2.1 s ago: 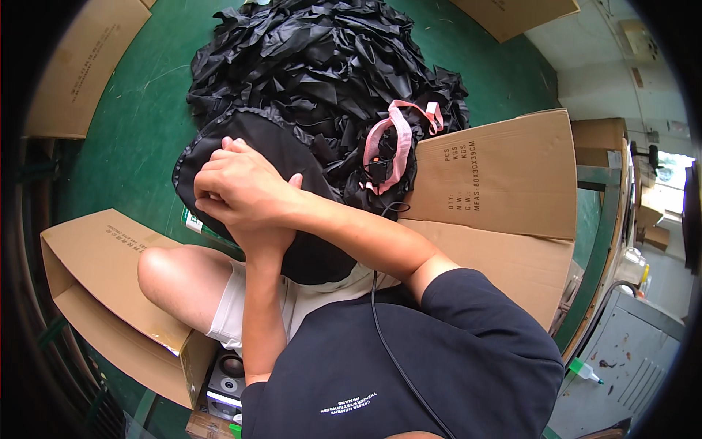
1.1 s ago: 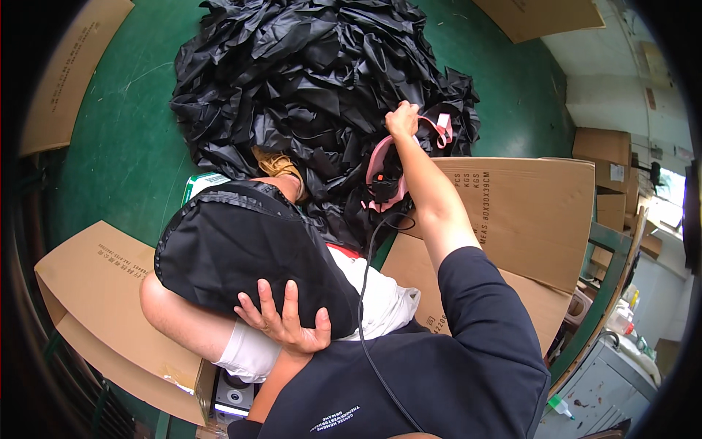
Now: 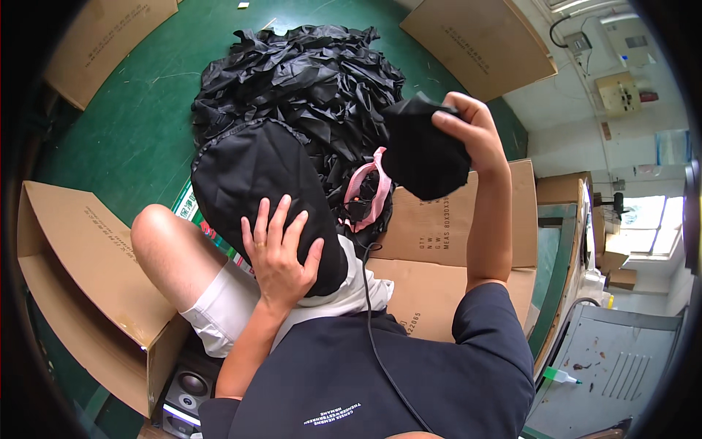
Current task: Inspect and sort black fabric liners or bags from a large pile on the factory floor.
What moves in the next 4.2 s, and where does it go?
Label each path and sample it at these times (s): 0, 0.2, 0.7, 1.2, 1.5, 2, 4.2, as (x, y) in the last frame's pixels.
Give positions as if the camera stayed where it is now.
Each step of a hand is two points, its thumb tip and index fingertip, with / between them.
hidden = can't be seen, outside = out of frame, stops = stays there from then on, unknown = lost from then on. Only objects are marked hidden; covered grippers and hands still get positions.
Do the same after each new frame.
black fabric liner: (424, 148) (386, 205) (392, 240) (359, 310) (310, 286) (290, 246) (263, 192)
left hand: (318, 240)/(304, 213) (338, 229)/(315, 188) (333, 211)/(338, 188) (245, 330)/(289, 309) (228, 337)/(258, 329) (177, 293)/(205, 275) (173, 164)/(182, 154)
right hand: (442, 109)/(454, 117) (397, 181)/(432, 183) (432, 242)/(453, 218) (460, 282)/(444, 257) (380, 223)/(362, 216) (363, 165)/(354, 175) (289, 103)/(283, 99)

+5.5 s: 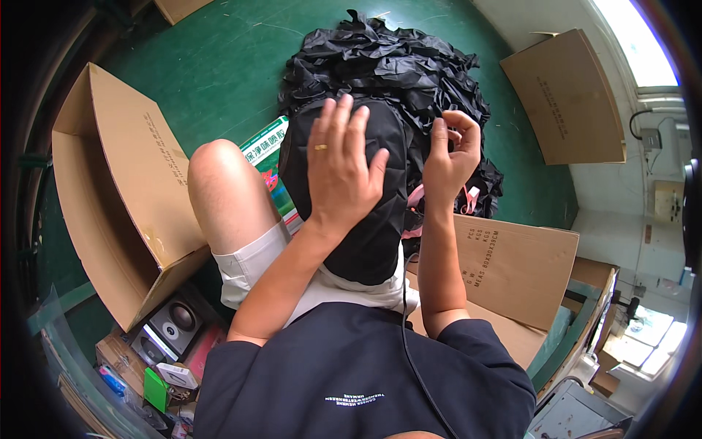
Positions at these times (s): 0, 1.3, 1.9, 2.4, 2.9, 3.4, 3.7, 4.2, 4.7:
black fabric liner: (356, 192) (349, 175) (349, 175) (348, 176) (343, 175) (346, 171) (350, 179) stops
black fabric liner: hidden hidden hidden hidden hidden (439, 135) (459, 153) (469, 226) (433, 313)
left hand: (376, 153)/(358, 114) (379, 175)/(370, 130) (367, 179)/(370, 134) (370, 218)/(358, 175) (361, 232)/(346, 189) (361, 229)/(350, 186) (367, 223)/(362, 186) (388, 246)/(385, 181) (368, 339)/(409, 311)
right hand: (435, 124)/(440, 118) (317, 160)/(323, 153) (323, 160)/(328, 154) (440, 152)/(436, 153) (434, 154)/(431, 156) (444, 141)/(451, 143) (494, 146)/(498, 150) (518, 250)/(519, 241) (505, 302)/(504, 272)

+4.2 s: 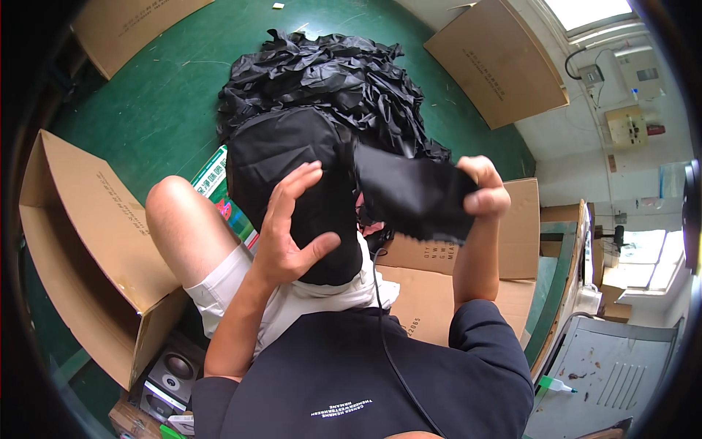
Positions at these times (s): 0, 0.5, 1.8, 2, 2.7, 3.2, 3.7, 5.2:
black fabric liner: (412, 195) (400, 284) (293, 179) (285, 185) (289, 190) (291, 180) (291, 193) (291, 184)
left hand: (340, 236)/(320, 176) (344, 328)/(376, 291) (218, 125)/(219, 120) (216, 130)/(216, 128) (231, 114)/(230, 131) (223, 124)/(220, 139) (229, 131)/(227, 145) (325, 170)/(306, 126)
right hand: (468, 203)/(467, 195) (468, 254)/(459, 227) (329, 84)/(322, 85) (315, 109)/(306, 108) (353, 111)/(353, 134) (342, 127)/(354, 145) (344, 188)/(351, 202) (257, 150)/(268, 143)

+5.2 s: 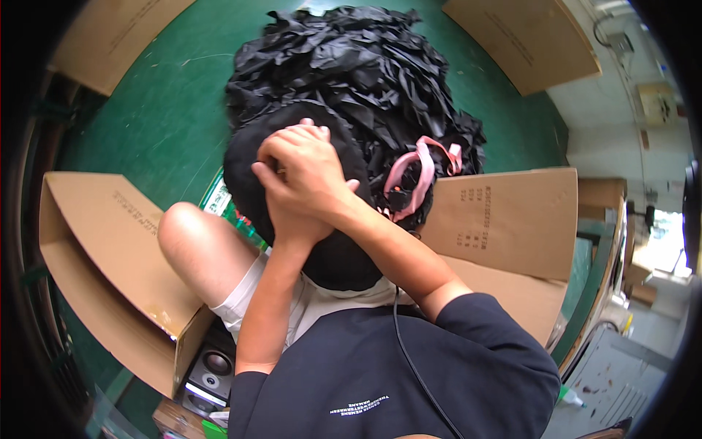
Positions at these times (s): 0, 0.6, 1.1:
left hand: (343, 178)/(315, 133) (354, 183)/(319, 127) (232, 358)/(227, 313)

